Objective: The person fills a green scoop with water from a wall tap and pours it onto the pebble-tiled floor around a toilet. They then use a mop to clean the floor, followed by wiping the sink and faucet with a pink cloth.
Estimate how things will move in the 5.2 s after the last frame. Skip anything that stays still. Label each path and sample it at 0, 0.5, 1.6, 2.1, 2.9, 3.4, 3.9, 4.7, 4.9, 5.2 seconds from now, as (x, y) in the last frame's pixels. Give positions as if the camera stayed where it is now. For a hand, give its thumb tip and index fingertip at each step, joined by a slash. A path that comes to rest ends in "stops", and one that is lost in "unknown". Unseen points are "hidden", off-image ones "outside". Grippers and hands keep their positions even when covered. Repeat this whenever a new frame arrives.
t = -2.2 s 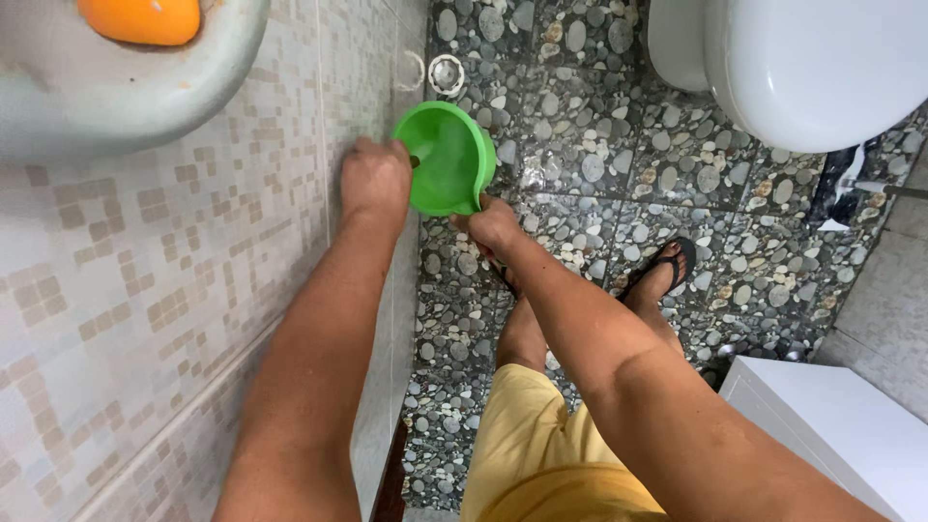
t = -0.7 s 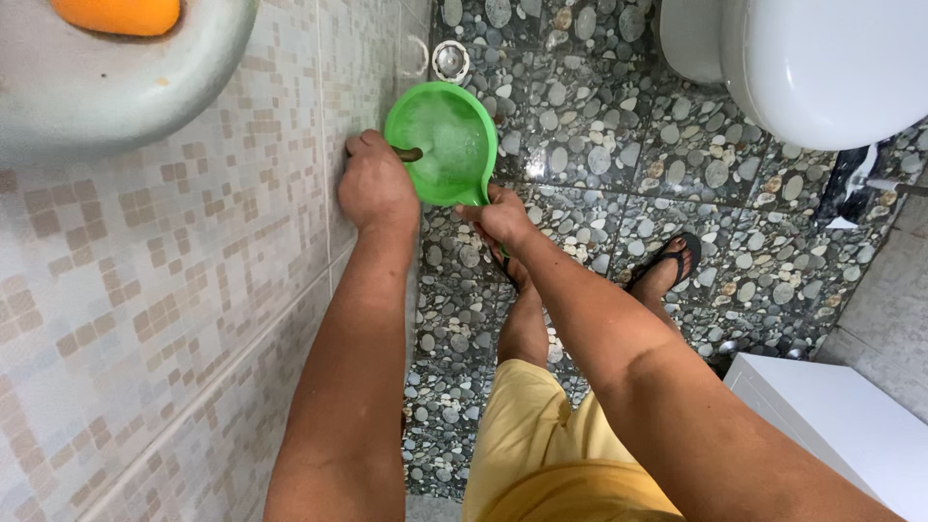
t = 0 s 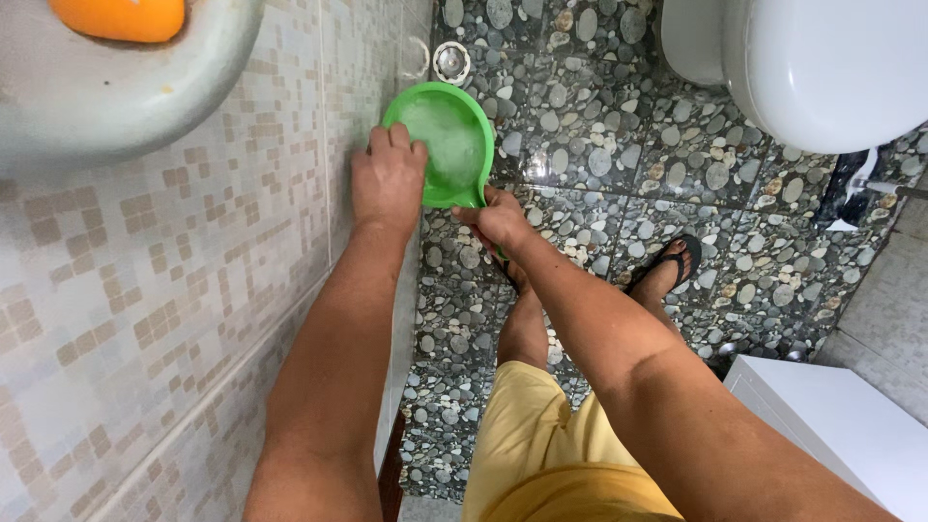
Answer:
green plastic scoop: (442, 145) (441, 149) (581, 303) (665, 432) outside outside outside outside outside outside
left hand: (405, 169)/(409, 154) (410, 161)/(379, 168) (568, 245)/(556, 242) (580, 355)/(580, 340) (629, 482)/(634, 460) (647, 509)/(652, 487) (606, 499)/(610, 474) outside outside outside
right hand: (455, 212)/(459, 206) (456, 213)/(460, 204) (585, 362)/(578, 351) (639, 438)/(636, 441) outside outside outside outside outside outside

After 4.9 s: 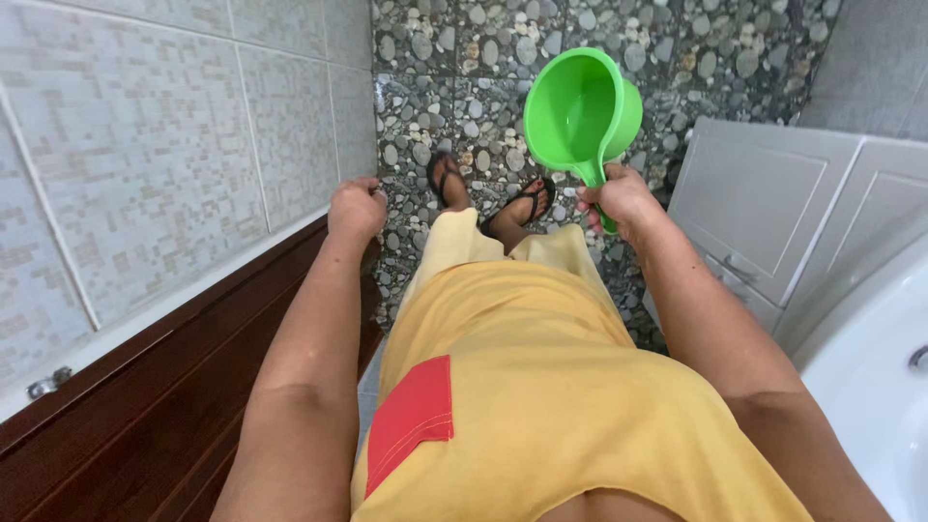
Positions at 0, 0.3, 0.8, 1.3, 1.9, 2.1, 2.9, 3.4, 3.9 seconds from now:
green plastic scoop: (581, 113) (542, 56) outside outside outside outside outside stops
left hand: (381, 193)/(374, 182) (376, 177)/(369, 166) outside outside outside outside outside outside outside
right hand: (582, 194)/(582, 185) (556, 131)/(557, 133) outside outside outside outside outside outside outside

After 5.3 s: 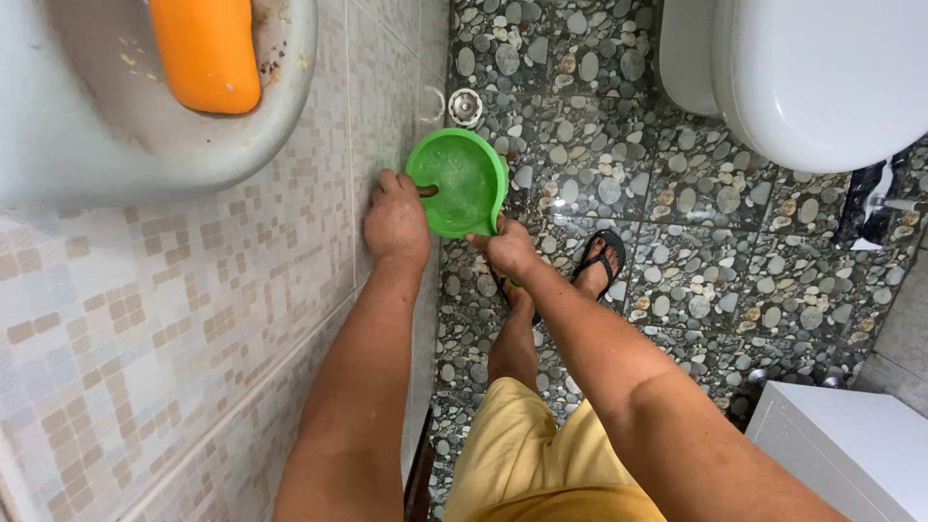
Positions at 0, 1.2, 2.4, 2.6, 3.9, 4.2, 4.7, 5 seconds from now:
green plastic scoop: (457, 183) (509, 228) outside outside (882, 243) (645, 223) (473, 183) (470, 186)
left hand: (407, 200)/(400, 185) (407, 196)/(391, 194) (908, 206)/(875, 205) (910, 205)/(877, 204) (669, 232)/(660, 233) (445, 227)/(437, 187) (415, 206)/(412, 189) (415, 187)/(406, 164)
right hand: (468, 237)/(474, 227) (518, 280)/(524, 267) outside outside (855, 289)/(847, 287) (656, 256)/(652, 272) (486, 234)/(489, 232) (480, 232)/(486, 235)

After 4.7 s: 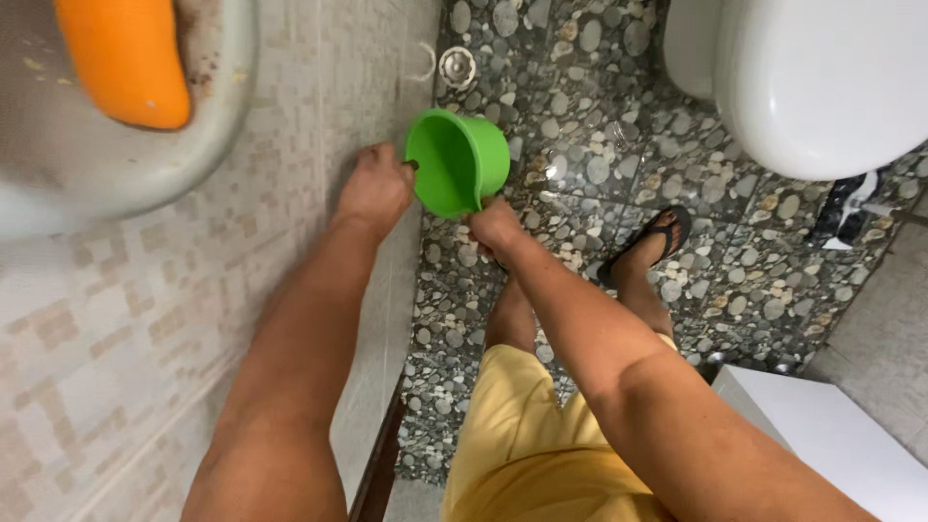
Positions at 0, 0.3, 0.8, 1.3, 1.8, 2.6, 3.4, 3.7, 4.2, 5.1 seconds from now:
green plastic scoop: (455, 164) (451, 168) (450, 158) (440, 159) (434, 154) (432, 152) (470, 156) (515, 193) (517, 230) (496, 205)
metal tap handle: (374, 169) (373, 168) (372, 165) (376, 171) (382, 169) hidden (425, 154) stops
left hand: (393, 186)/(391, 168) (394, 167)/(386, 141) (382, 169)/(362, 157) (396, 174)/(371, 176) (394, 179)/(369, 165) (383, 179)/(371, 155) (416, 179)/(404, 191) (516, 223)/(519, 237) (491, 282)/(493, 264) (482, 234)/(478, 223)
right hand: (465, 218)/(468, 215) (458, 216)/(464, 218) (464, 211)/(477, 208) (456, 210)/(469, 205) (449, 205)/(461, 205) (445, 206)/(457, 211) (479, 210)/(487, 206) (515, 274)/(520, 268) (510, 371)/(508, 346) (491, 239)/(481, 223)

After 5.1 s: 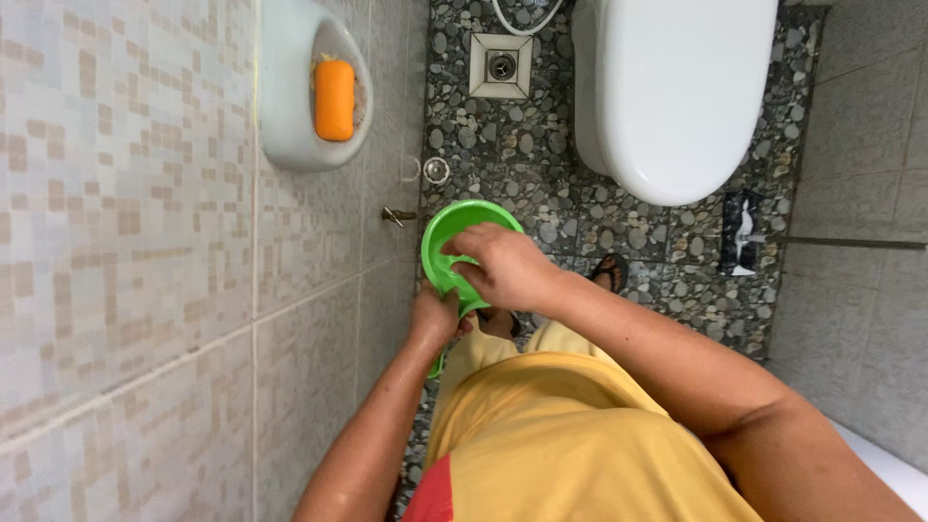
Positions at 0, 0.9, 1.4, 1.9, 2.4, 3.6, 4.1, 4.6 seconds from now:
green plastic scoop: (467, 254) (452, 252) (452, 253) (456, 243) (461, 242) (457, 230) (460, 202) (485, 157)
orange soap bar: (335, 100) (324, 110) (345, 125) (403, 107) (330, 104) stops
left hand: (454, 287)/(449, 277) (433, 297)/(416, 269) (433, 296)/(425, 283) (435, 285)/(429, 272) (441, 283)/(431, 257) (443, 257)/(432, 232) (444, 249)/(460, 240) (427, 212)/(432, 206)
right hand: (460, 268)/(447, 251) (373, 122)/(310, 94) (376, 114)/(340, 115) (401, 95)/(393, 86) (366, 107)/(299, 77) (435, 179)/(383, 139) (519, 283)/(476, 244) (503, 233)/(514, 221)

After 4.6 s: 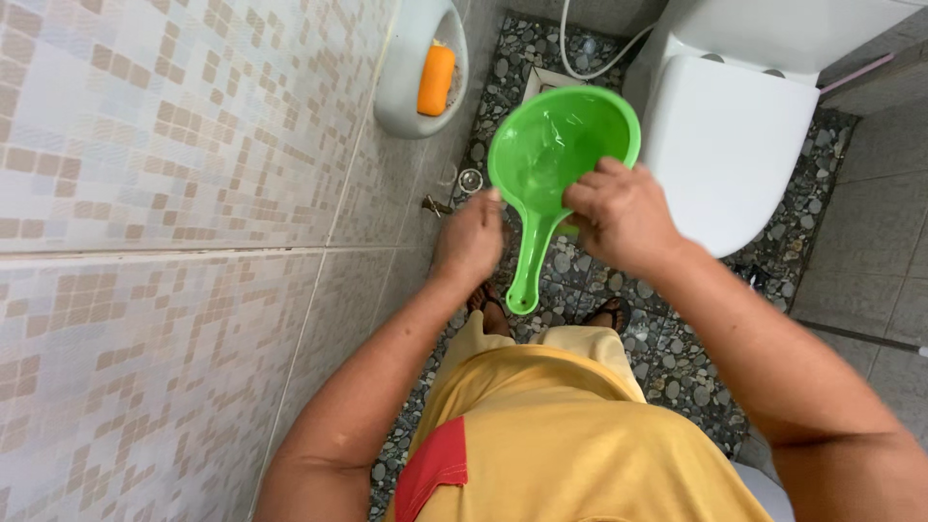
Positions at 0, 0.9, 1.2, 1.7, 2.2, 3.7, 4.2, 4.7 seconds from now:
green plastic scoop: (561, 154) (557, 78) (548, 80) (550, 87) (576, 136) (530, 203) (503, 189) (516, 179)
left hand: (495, 192)/(496, 191) (470, 145)/(473, 117) (486, 150)/(482, 119) (462, 111)/(454, 42) (492, 179)/(498, 152) (514, 242)/(505, 243) (494, 236)/(486, 235) (490, 234)/(486, 234)
right hand: (560, 224)/(573, 214) (571, 151)/(575, 138) (560, 162)/(558, 140) (557, 153)/(562, 144) (589, 202)/(589, 189) (510, 102)/(498, 119) (453, 99)/(453, 90) (473, 134)/(438, 98)

